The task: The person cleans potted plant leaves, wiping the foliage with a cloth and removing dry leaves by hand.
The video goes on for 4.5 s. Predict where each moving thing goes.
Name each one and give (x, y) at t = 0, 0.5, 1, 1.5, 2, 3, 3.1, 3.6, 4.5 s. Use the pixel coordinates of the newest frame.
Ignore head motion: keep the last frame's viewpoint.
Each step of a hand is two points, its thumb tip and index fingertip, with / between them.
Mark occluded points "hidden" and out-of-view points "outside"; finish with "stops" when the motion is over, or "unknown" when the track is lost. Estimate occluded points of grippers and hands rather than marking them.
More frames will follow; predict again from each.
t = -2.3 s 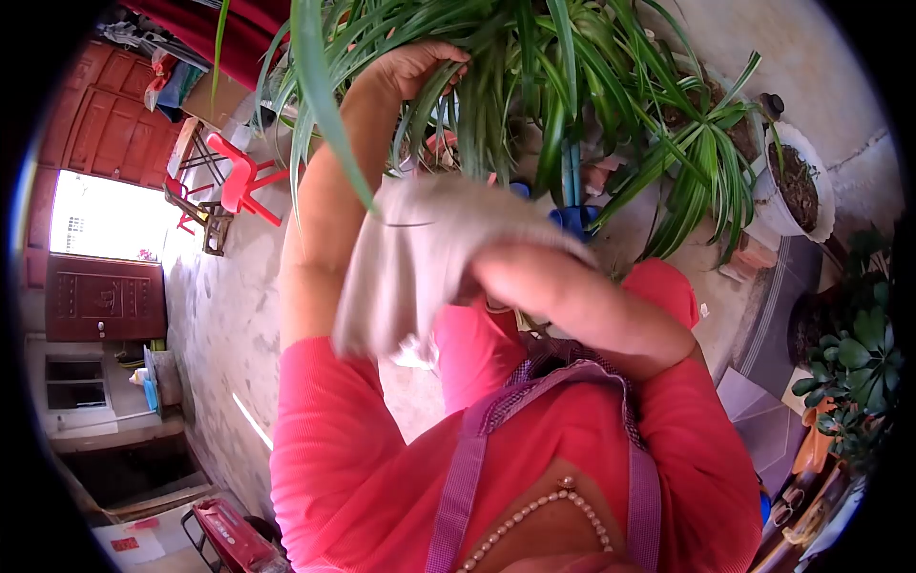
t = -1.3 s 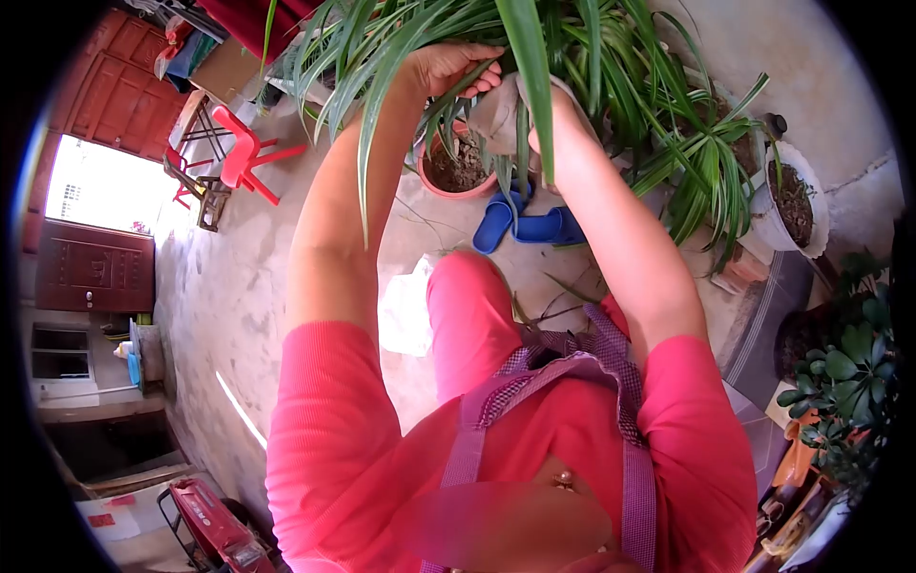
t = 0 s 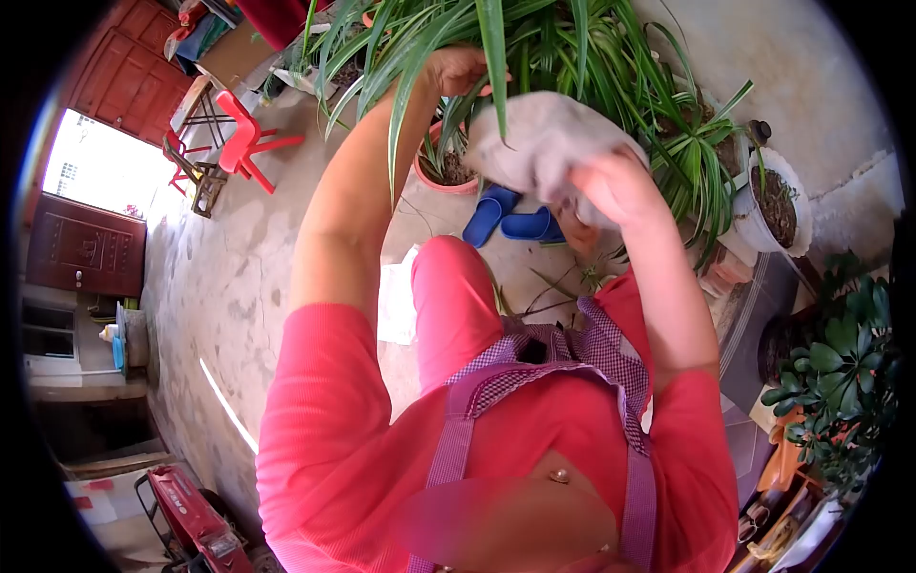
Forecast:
light grey cloth: (541, 140) (523, 108) (529, 101) (547, 191) (549, 294) (580, 259) (593, 258) (613, 248) outside
left hand: (502, 68)/(506, 73) (503, 63)/(508, 71) (509, 93)/(513, 100) (373, 504)/(428, 502) outside (296, 532)/outside (313, 477)/(448, 466) (577, 114)/(570, 86) outside/(612, 2)
right hand: (585, 128)/(556, 112) (516, 40)/(505, 45) (524, 60)/(514, 67) (556, 159)/(550, 164) (557, 270)/(551, 274) (591, 242)/(570, 207) (555, 248)/(552, 210) (609, 227)/(593, 191) outside

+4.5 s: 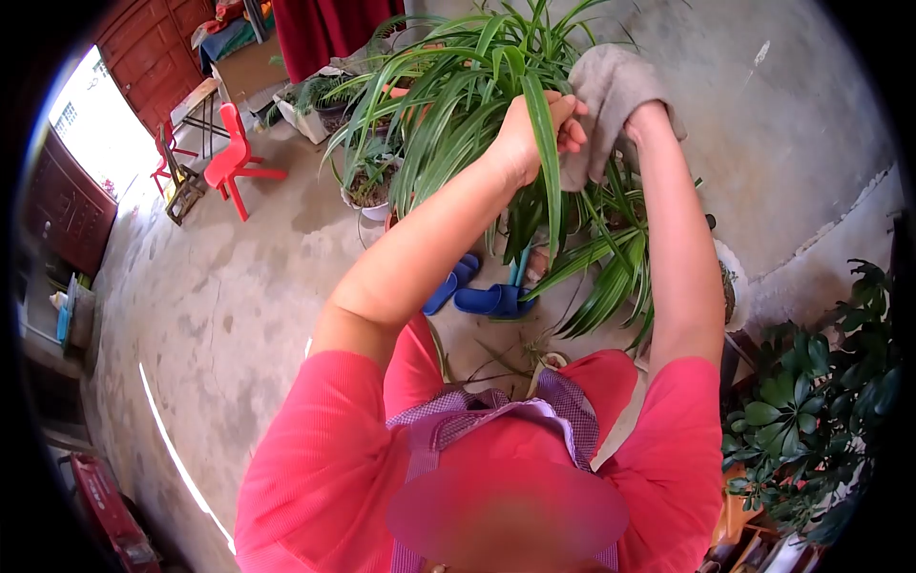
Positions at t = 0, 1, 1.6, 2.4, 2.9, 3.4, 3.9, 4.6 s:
light grey cloth: (608, 100) (603, 62) (580, 80) (623, 97) (693, 140) (780, 250) (572, 278) (570, 157)
left hand: (572, 102)/(584, 117) (554, 85)/(575, 95) (622, 144)/(633, 150) (610, 196)/(615, 185) (614, 239)/(618, 229) (519, 176)/(522, 162) (498, 146)/(496, 150) (532, 183)/(529, 193)
right hand: (588, 76)/(585, 80) (581, 22)/(574, 32) (556, 76)/(557, 82) (605, 85)/(604, 92) (676, 110)/(677, 117) (769, 175)/(749, 190) (567, 237)/(557, 237) (554, 131)/(553, 138)

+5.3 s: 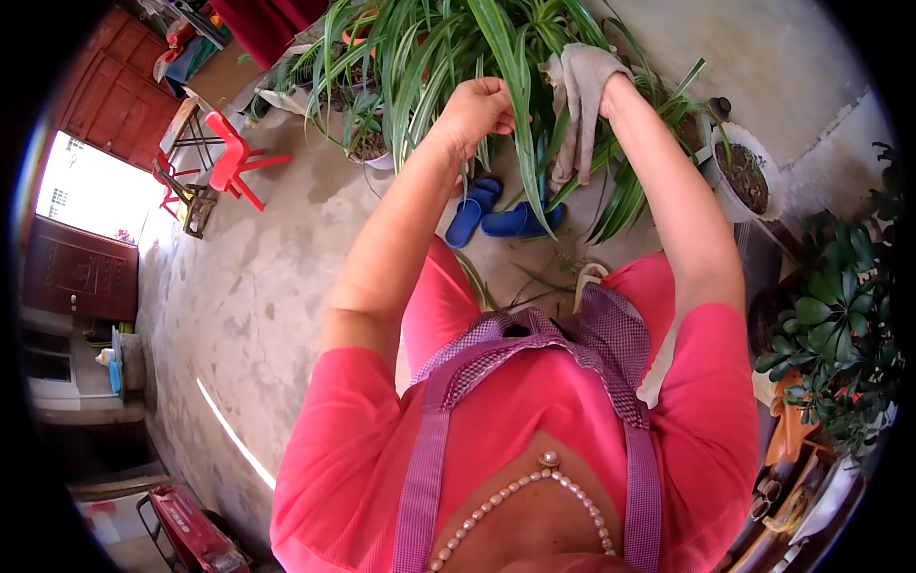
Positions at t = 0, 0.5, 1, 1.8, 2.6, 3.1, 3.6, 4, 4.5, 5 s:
light grey cloth: (582, 97) (642, 180) (678, 256) (604, 94) (565, 66) (561, 48) (562, 48) (572, 62) (635, 97) (714, 83)
left hand: (519, 90)/(521, 98) (552, 103)/(553, 113) (581, 101)/(592, 103) (569, 118)/(572, 124) (501, 68)/(508, 75) (574, 117)/(566, 123) (580, 123)/(570, 126) (574, 144)/(567, 142) (582, 168)/(577, 163) (613, 196)/(610, 190)
right hand: (556, 66)/(557, 73) (611, 150)/(603, 152) (653, 257)/(654, 230) (585, 66)/(587, 68) (534, 47)/(528, 52) (539, 43)/(537, 47) (539, 41)/(537, 44) (554, 59)/(556, 72) (610, 58)/(615, 72) (691, 60)/(697, 59)

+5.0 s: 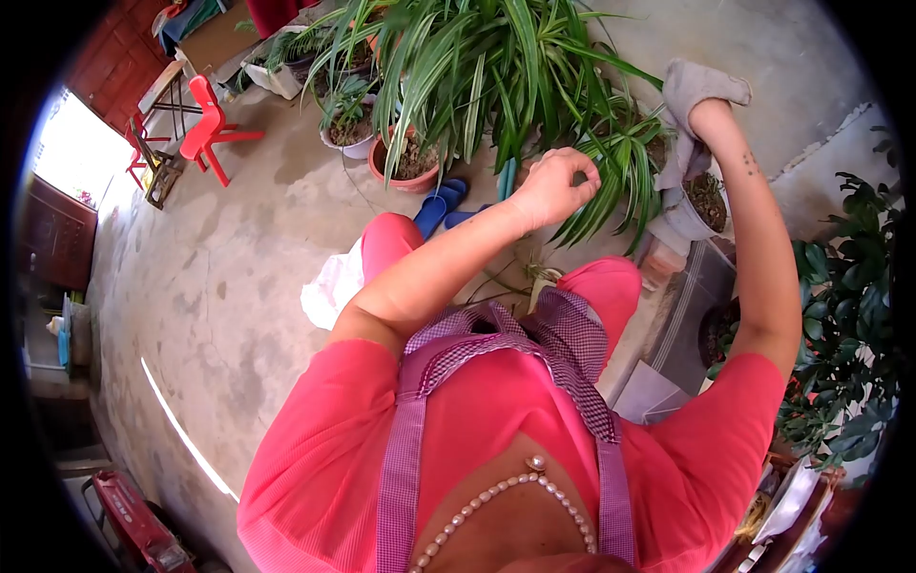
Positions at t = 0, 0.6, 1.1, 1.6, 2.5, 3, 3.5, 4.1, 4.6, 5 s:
light grey cloth: (691, 103) (771, 155) (754, 198) (784, 213) (557, 55) (560, 70) (558, 67) (534, 59) (515, 45) (513, 56)
left hand: (592, 186)/(589, 181) (634, 215)/(639, 203) (760, 436)/(770, 517) (740, 430)/(754, 473) (588, 140)/(589, 137) (484, 15)/(475, 10) (487, 34)/(489, 27) (496, 15)/(489, 18) (509, 19)/(498, 22) (504, 22)/(498, 26)
right hand: (674, 82)/(679, 82) (750, 129)/(756, 127) (731, 157)/(738, 155) (740, 156)/(743, 157) (547, 50)/(554, 57) (559, 70)/(563, 74) (555, 58)/(556, 63) (518, 36)/(517, 36) (515, 4)/(507, 8) (512, 7)/(503, 10)

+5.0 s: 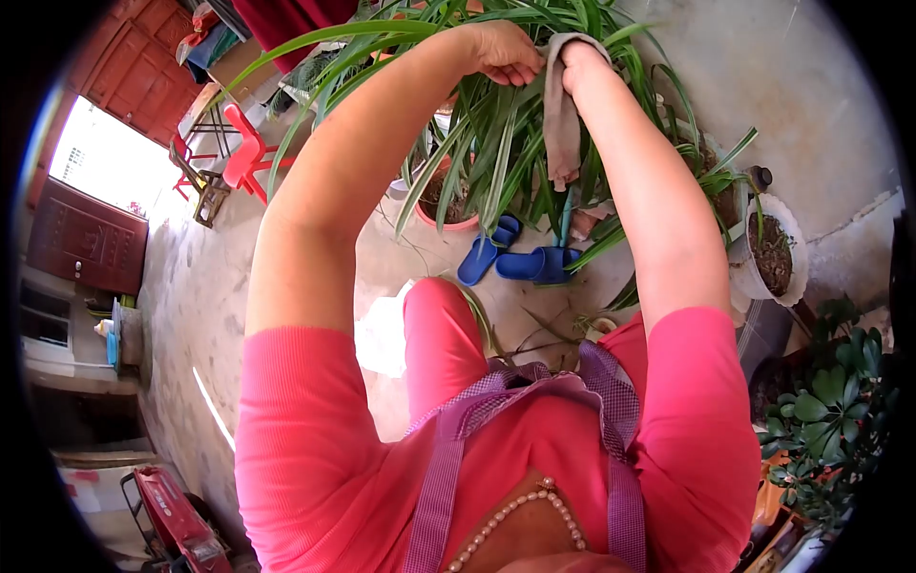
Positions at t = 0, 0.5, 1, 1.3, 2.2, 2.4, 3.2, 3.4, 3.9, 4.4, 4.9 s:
light grey cloth: (561, 97) (589, 142) (631, 211) (653, 225) (537, 137) (529, 133) (564, 228) (577, 259) (573, 359) (608, 314) (612, 196)
left hand: (544, 65)/(538, 69) (530, 68)/(521, 75) (511, 76)/(502, 92) (526, 76)/(526, 81) (499, 105)/(495, 101) (498, 110)/(495, 104) (510, 128)/(506, 120) (515, 132)/(510, 123) (513, 120)/(511, 110) (517, 82)/(506, 70) (530, 58)/(537, 68)
right hand: (554, 33)/(544, 36) (569, 99)/(567, 105) (623, 167)/(618, 170) (651, 176)/(640, 170) (522, 85)/(510, 85) (503, 89)/(496, 91) (542, 209)/(534, 214) (556, 243)/(550, 241) (550, 363)/(552, 356) (604, 303)/(598, 275) (609, 152)/(586, 147)

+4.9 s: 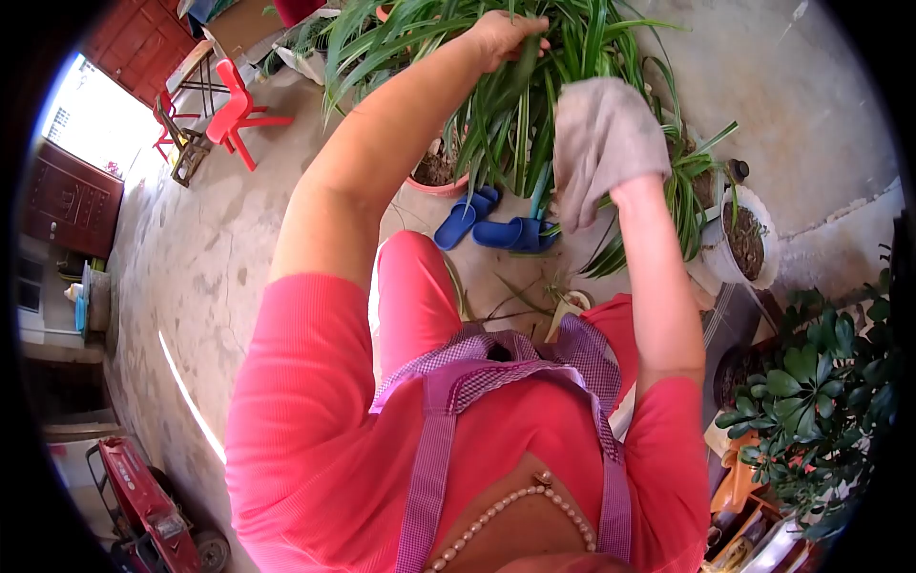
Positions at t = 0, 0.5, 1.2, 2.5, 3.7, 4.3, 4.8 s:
light grey cloth: (604, 140) (546, 60) (544, 93) (672, 252) (586, 122) (579, 153) (581, 141)
left hand: (540, 24)/(544, 34) (525, 39)/(527, 64) (513, 45)/(503, 69) (517, 85)/(523, 85) (619, 182)/(612, 151) (559, 182)/(560, 178) (535, 34)/(540, 40)
right hand: (604, 102)/(584, 97) (523, 16)/(510, 27) (534, 55)/(528, 60) (719, 194)/(698, 187) (544, 109)/(543, 103) (566, 117)/(558, 120) (585, 94)/(567, 96)

